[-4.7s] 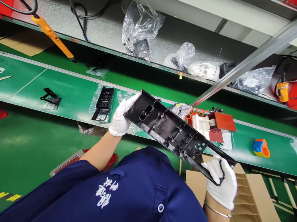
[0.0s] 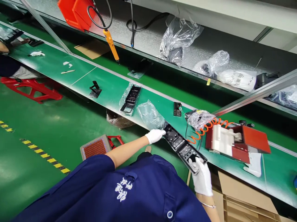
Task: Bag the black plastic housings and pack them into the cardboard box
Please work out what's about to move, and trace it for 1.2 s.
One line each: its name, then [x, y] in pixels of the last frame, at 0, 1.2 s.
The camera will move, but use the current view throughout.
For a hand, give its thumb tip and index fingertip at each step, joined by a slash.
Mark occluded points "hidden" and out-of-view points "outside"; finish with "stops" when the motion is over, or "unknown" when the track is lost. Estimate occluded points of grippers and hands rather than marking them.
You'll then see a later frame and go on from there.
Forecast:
long black plastic housing: [182, 147] [164, 124]
clear plastic bag: [151, 116] [161, 122]
left hand: [161, 133]/[163, 133] [171, 157]/[173, 154]

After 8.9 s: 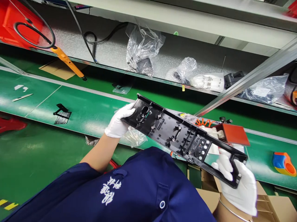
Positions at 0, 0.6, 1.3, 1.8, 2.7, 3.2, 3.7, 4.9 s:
long black plastic housing: [182, 137] [178, 134] [135, 112] [144, 118] [161, 127] [159, 127] [158, 127] [160, 130]
small black plastic slider: hidden hidden hidden hidden [172, 104] [160, 95] [155, 94] [156, 98]
left hand: [136, 110]/[144, 106] [130, 105]/[135, 101] [119, 93]/[136, 94] unknown
right hand: [232, 159]/[230, 168] [234, 158]/[220, 157] [178, 130]/[176, 129] [179, 121]/[182, 121] [174, 102]/[172, 101] [161, 93]/[161, 92] [159, 92]/[158, 92] [154, 98]/[157, 96]

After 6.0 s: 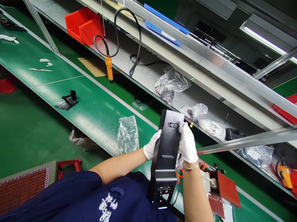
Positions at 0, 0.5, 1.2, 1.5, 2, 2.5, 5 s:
long black plastic housing: [167, 157] [167, 159] [162, 154] [177, 178] outside [198, 213] hidden
long black plastic housing: [142, 102] [142, 102] [142, 102] [142, 102] [142, 102] [142, 102] [145, 108]
small black plastic slider: [173, 125] [173, 127] [166, 121] [186, 146] [202, 201] hidden hidden
left hand: [161, 130]/[173, 135] [162, 133]/[171, 135] [154, 125]/[173, 131] [186, 158]/[189, 163] outside/[186, 221] outside [144, 103]/[143, 105]
right hand: [184, 126]/[178, 121] [176, 122]/[178, 122] [186, 148]/[182, 139] [175, 207]/[172, 200] outside outside unknown

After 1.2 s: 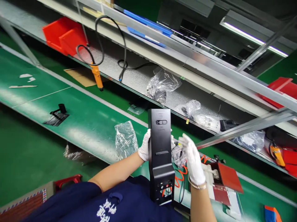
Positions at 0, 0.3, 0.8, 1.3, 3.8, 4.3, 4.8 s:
long black plastic housing: [161, 155] [180, 176] outside [205, 206] hidden [207, 190] [207, 190]
long black plastic housing: [137, 107] [137, 107] [137, 107] [137, 107] [140, 111] [131, 132] [131, 137]
small black plastic slider: [161, 122] [184, 144] [207, 194] hidden hidden hidden hidden
left hand: [150, 129]/[169, 131] [185, 155]/[189, 160] [202, 221]/[194, 216] outside/[198, 217] [138, 107]/[138, 108] [125, 143]/[121, 142] [125, 158]/[121, 158]
right hand: [183, 146]/[179, 138] [182, 205]/[178, 199] outside outside unknown

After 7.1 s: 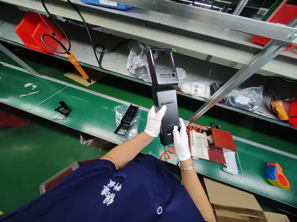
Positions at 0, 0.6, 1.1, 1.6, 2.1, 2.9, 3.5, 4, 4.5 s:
long black plastic housing: [165, 97] [162, 94] [170, 103] [169, 106] [168, 109] [200, 150] [211, 154] [196, 147] [183, 135]
small black plastic slider: [170, 131] [172, 130] [167, 141] [161, 142] [156, 142] hidden hidden [169, 138] [163, 119]
right hand: [177, 129]/[178, 120] [170, 129]/[177, 120] [195, 136]/[186, 127] [169, 151]/[164, 144] [184, 147]/[180, 135] [233, 162]/[240, 152] [257, 169]/[252, 170] [224, 168]/[226, 159] [206, 154]/[202, 150]

